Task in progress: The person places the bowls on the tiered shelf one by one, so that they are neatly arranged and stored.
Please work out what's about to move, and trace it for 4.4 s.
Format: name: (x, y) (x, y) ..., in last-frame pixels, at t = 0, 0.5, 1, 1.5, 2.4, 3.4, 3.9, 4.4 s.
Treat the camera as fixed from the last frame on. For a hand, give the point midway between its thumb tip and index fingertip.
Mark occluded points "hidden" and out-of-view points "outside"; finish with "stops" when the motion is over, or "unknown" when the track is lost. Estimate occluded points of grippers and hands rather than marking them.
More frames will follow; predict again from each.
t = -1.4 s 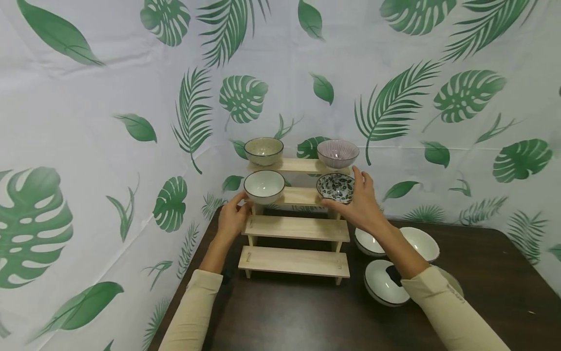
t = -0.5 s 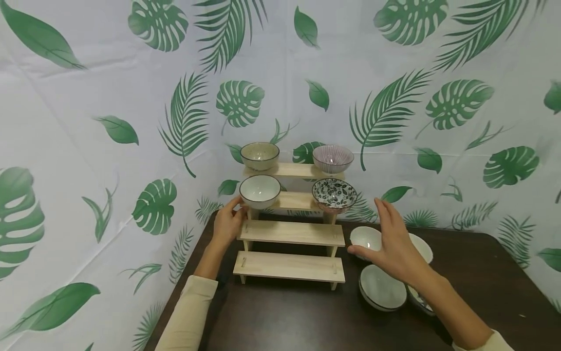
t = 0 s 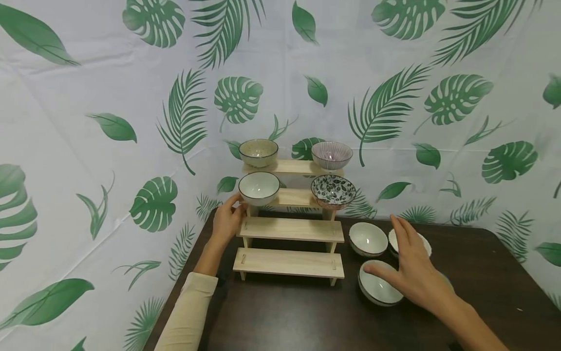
olive-green bowl with blue fish motif: (427, 281) (427, 281) (421, 283) (422, 284) (431, 268) (406, 247) (383, 243) (367, 236)
right hand: (381, 238) (409, 257) (422, 273) (424, 276) (437, 260) (411, 240) (386, 234) (367, 228)

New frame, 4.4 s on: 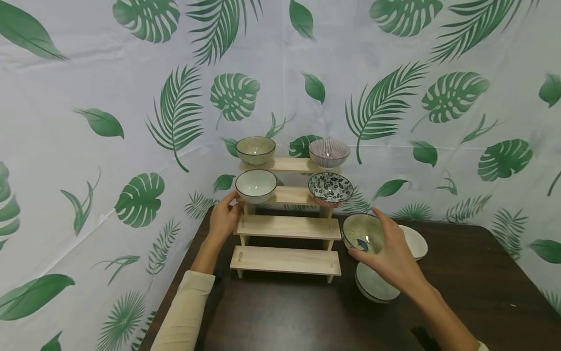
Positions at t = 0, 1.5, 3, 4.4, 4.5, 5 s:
olive-green bowl with blue fish motif: (365, 235) (334, 227) (320, 229) (310, 227) stops
right hand: (364, 226) (337, 223) (322, 230) (312, 229) stops

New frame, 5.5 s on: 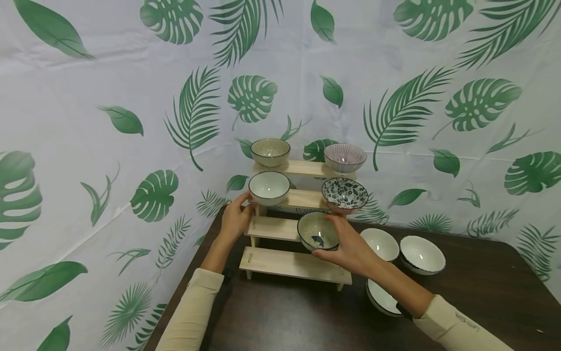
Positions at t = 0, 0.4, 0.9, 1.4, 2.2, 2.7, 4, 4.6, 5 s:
olive-green bowl with blue fish motif: (318, 232) (316, 231) (315, 231) (313, 229) (309, 227) (307, 226) (300, 226) (295, 225) (290, 223)
right hand: (320, 233) (318, 233) (317, 231) (315, 229) (311, 227) (310, 227) (303, 224) (298, 224) (294, 223)

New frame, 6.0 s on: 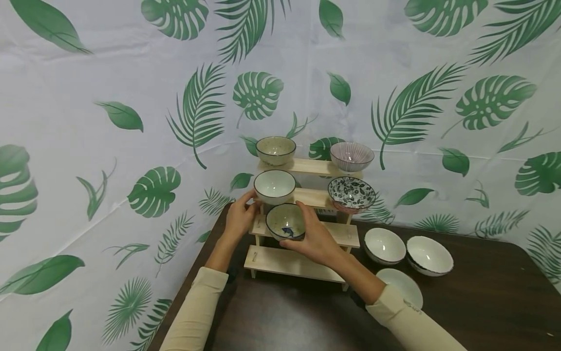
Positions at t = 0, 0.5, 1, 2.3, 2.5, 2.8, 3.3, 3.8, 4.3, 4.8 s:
right hand: (291, 220) (287, 219) (281, 218) (284, 225) (291, 227) (308, 234) (340, 243) (371, 242) (393, 244) (414, 244)

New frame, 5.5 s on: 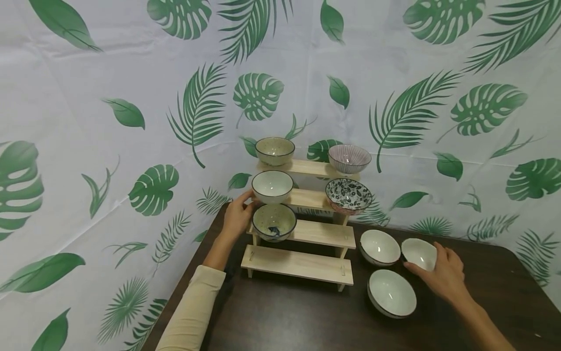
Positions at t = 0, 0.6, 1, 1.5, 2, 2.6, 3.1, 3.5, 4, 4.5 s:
white bowl with scalloped rim: (422, 256) (421, 256) (425, 256) (420, 242) (397, 240) (390, 242) (377, 242) (368, 241) (363, 236) (359, 232)
right hand: (424, 251) (423, 251) (426, 252) (420, 238) (400, 234) (393, 233) (379, 234) (371, 233) (366, 229) (362, 225)

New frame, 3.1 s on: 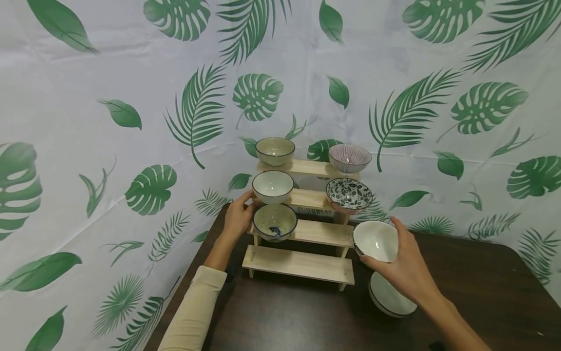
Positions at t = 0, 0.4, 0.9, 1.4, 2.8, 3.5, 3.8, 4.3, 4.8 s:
white bowl with scalloped rim: (377, 242) (369, 241) (363, 236) (359, 233) (354, 231) (352, 231) (351, 230) stops
right hand: (380, 233) (372, 232) (367, 228) (362, 225) (358, 224) (354, 226) (352, 229) (349, 230) (346, 229)

